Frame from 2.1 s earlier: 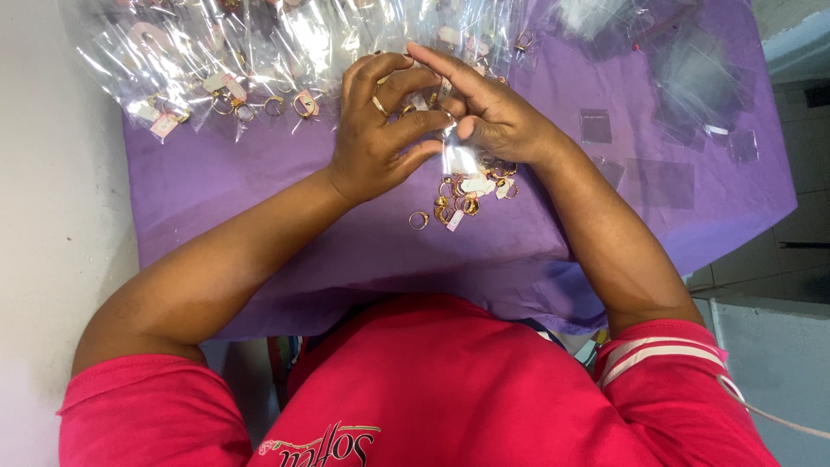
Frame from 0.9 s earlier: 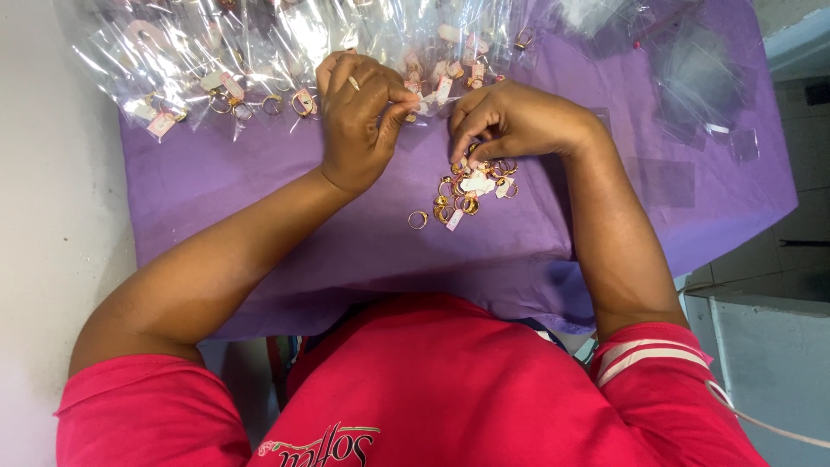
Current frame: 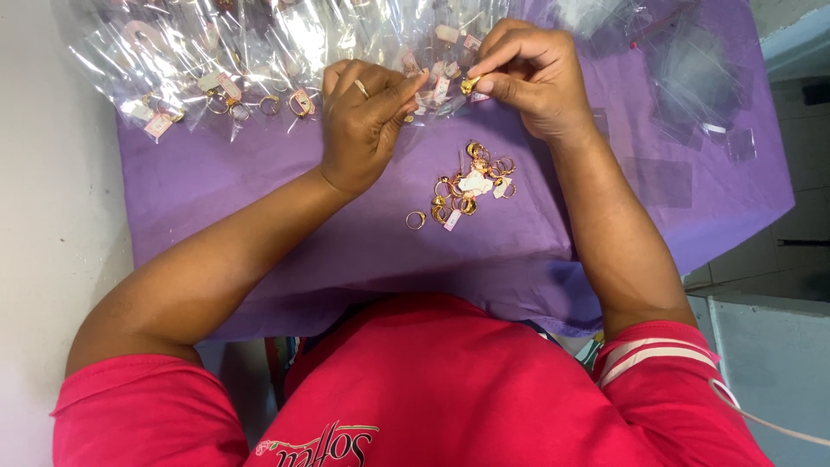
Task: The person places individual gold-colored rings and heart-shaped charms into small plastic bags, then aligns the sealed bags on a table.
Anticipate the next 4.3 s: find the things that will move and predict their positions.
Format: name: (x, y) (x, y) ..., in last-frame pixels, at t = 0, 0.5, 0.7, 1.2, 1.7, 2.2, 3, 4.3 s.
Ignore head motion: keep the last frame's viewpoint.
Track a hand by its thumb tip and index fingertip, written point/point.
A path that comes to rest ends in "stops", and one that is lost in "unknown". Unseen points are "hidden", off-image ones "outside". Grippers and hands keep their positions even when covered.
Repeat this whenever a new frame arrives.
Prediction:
gold ring: (468, 87) (453, 89) (452, 96) (451, 104) (445, 108) (441, 106) (408, 124) (424, 108)
left hand: (415, 98)/(426, 73) (420, 103)/(430, 74) (419, 104)/(431, 74) (419, 105)/(431, 73) (422, 110)/(434, 74) (423, 107)/(433, 74) (420, 104)/(421, 96) (426, 112)/(415, 95)
right hand: (471, 82)/(475, 71) (456, 91)/(459, 82) (458, 97)/(460, 84) (454, 104)/(454, 89) (448, 107)/(447, 90) (450, 96)/(442, 89) (464, 73)/(465, 79) (437, 98)/(442, 97)

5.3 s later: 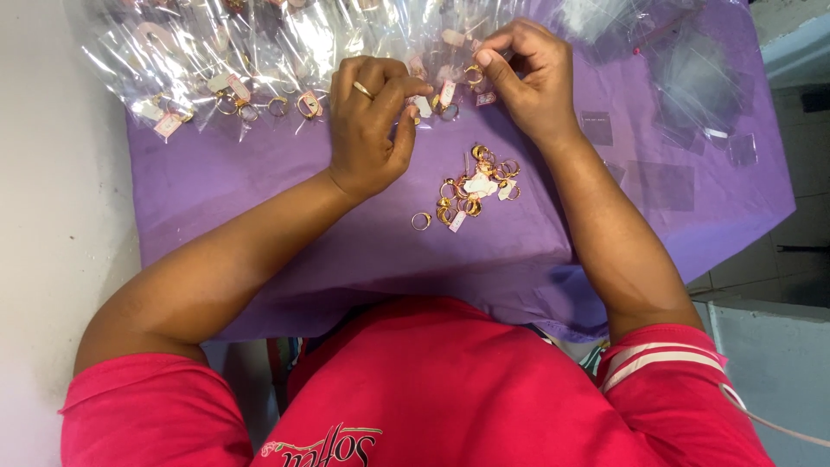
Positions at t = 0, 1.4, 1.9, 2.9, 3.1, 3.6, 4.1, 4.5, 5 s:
small clear plastic bag: (460, 78) (440, 100) (385, 88) (367, 112) (366, 112) (364, 109) (366, 106) stops
gold ring: (473, 75) (444, 120) (386, 102) (372, 127) (371, 126) (366, 120) stops
left hand: (408, 103)/(425, 91) (449, 130)/(416, 58) (379, 83)/(380, 78) (332, 113)/(354, 113) (332, 104)/(346, 101) (357, 75)/(363, 69) (372, 126)/(388, 125) (413, 143)/(432, 136) (464, 161)/(483, 162)
right hand: (478, 49)/(483, 62) (442, 105)/(447, 99) (471, 83)/(457, 50) (460, 78)/(445, 68) (459, 78)/(444, 71) (457, 80)/(445, 72) (452, 84)/(442, 78) (473, 67)/(469, 73) unknown

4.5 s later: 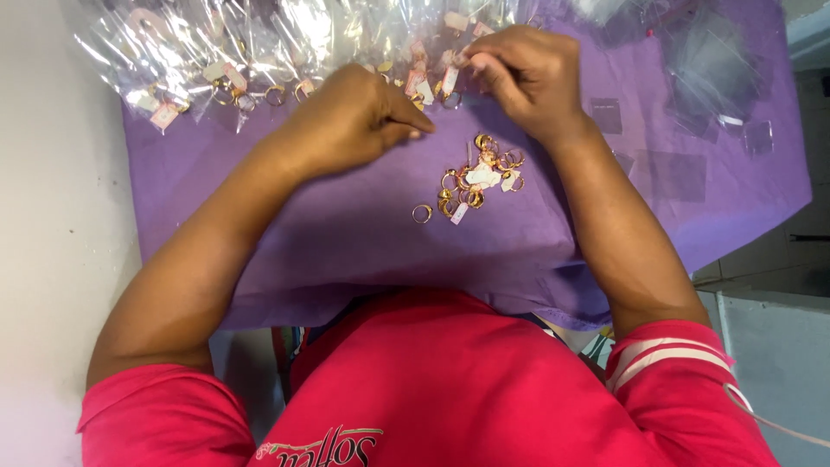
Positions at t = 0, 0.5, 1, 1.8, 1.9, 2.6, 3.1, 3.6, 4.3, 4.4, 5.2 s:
small clear plastic bag: hidden hidden (690, 66) (667, 7) (607, 1) (468, 86) (472, 105) (472, 89) (460, 96) (460, 95) (462, 88)
left hand: (416, 133)/(435, 126) (468, 151)/(487, 153) (464, 162)/(471, 167) (462, 152)/(464, 142) (459, 147)/(475, 126) (479, 122)/(467, 125) (466, 112)/(447, 125) (437, 90)/(461, 71) (442, 93)/(463, 66) (442, 98)/(458, 52) (465, 132)/(456, 42)

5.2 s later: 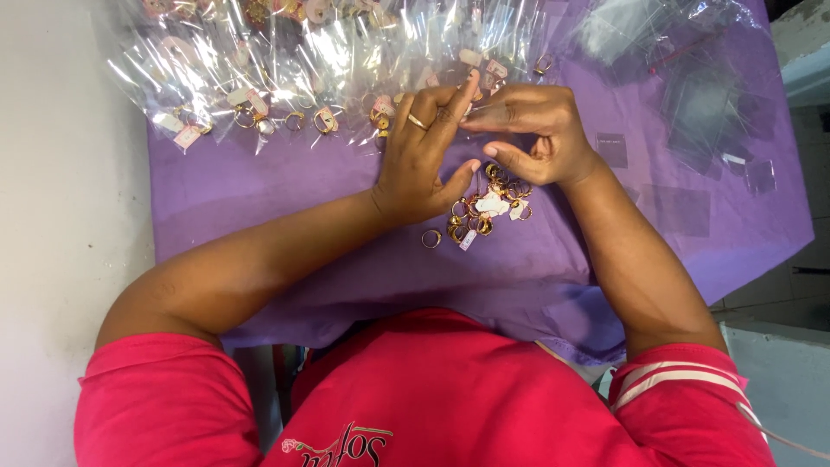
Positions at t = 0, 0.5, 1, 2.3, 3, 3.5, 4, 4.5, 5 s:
left hand: (476, 162)/(471, 80) (469, 155)/(465, 77) (482, 149)/(462, 70) (487, 146)/(464, 71) (486, 142)/(463, 73) (470, 129)/(461, 75) (479, 138)/(461, 69) (490, 159)/(468, 72) (459, 125)/(458, 114)
right hand: (482, 146)/(467, 127) (482, 140)/(467, 115) (500, 140)/(465, 115) (477, 159)/(464, 154) (494, 124)/(486, 126) (497, 141)/(500, 135) (502, 115)/(504, 101) (491, 118)/(504, 103) (500, 86)/(501, 88)

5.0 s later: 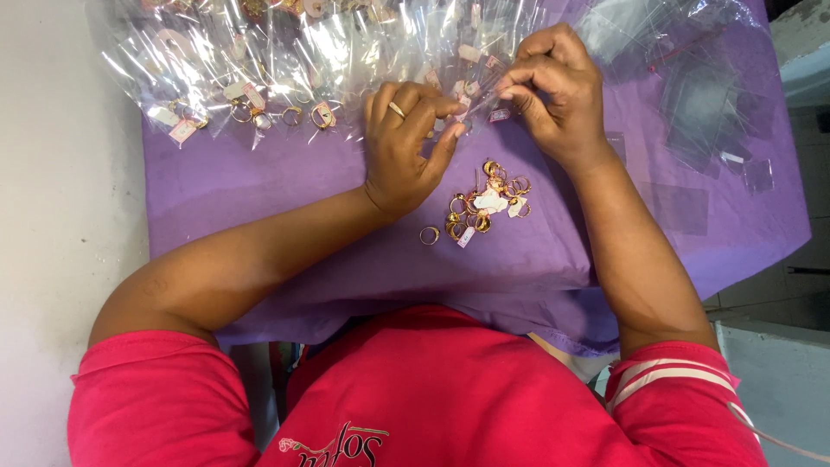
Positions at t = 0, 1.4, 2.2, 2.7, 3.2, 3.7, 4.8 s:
gold ring with red stone: hidden (461, 203) (461, 203) (520, 103) (545, 82) (546, 85) (527, 78)
left hand: (459, 120)/(458, 109) (445, 115)/(464, 88) (440, 112)/(463, 86) (443, 111)/(461, 80) (450, 113)/(470, 85) stops
right hand: (500, 81)/(501, 83) (495, 166)/(482, 159) (459, 203)/(456, 195) (515, 99)/(520, 85) (542, 73)/(564, 65) (543, 70)/(546, 68) (523, 74)/(532, 60)

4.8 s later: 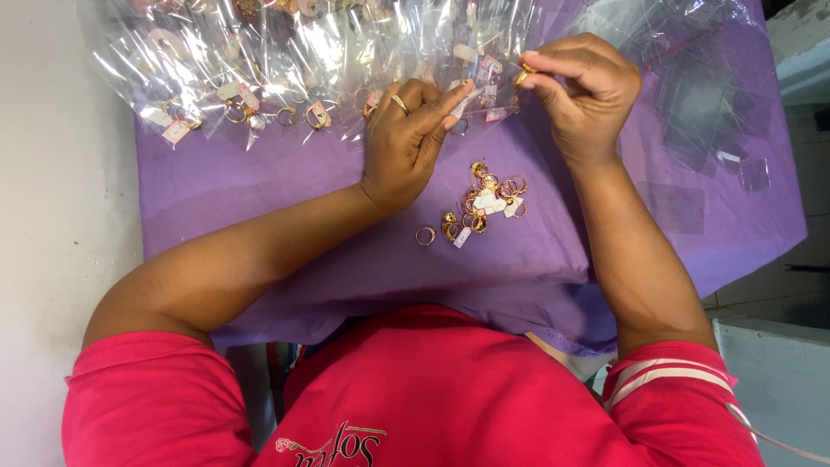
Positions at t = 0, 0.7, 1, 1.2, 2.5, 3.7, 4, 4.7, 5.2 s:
small clear plastic bag: (476, 106) (475, 120) (469, 116) (468, 112) (468, 123) (510, 99) (505, 101) stops
gold ring with red stone: (523, 78) (446, 142) (447, 142) (449, 142) (464, 141) (510, 114) (504, 117) stops
left hand: (450, 114)/(467, 82) (447, 114)/(464, 82) (452, 119)/(465, 84) (456, 120)/(466, 83) (443, 112)/(463, 88) (449, 144)/(468, 127) (456, 160)/(486, 137) (467, 161)/(489, 134) (466, 161)/(489, 135)
right hand: (518, 74)/(528, 60) (523, 113)/(510, 87) (492, 141)/(481, 112) (479, 143)/(470, 114) (485, 114)/(476, 94) (514, 92)/(520, 94) (509, 95)/(522, 95) (640, 75)/(648, 73) (658, 131)/(680, 88)

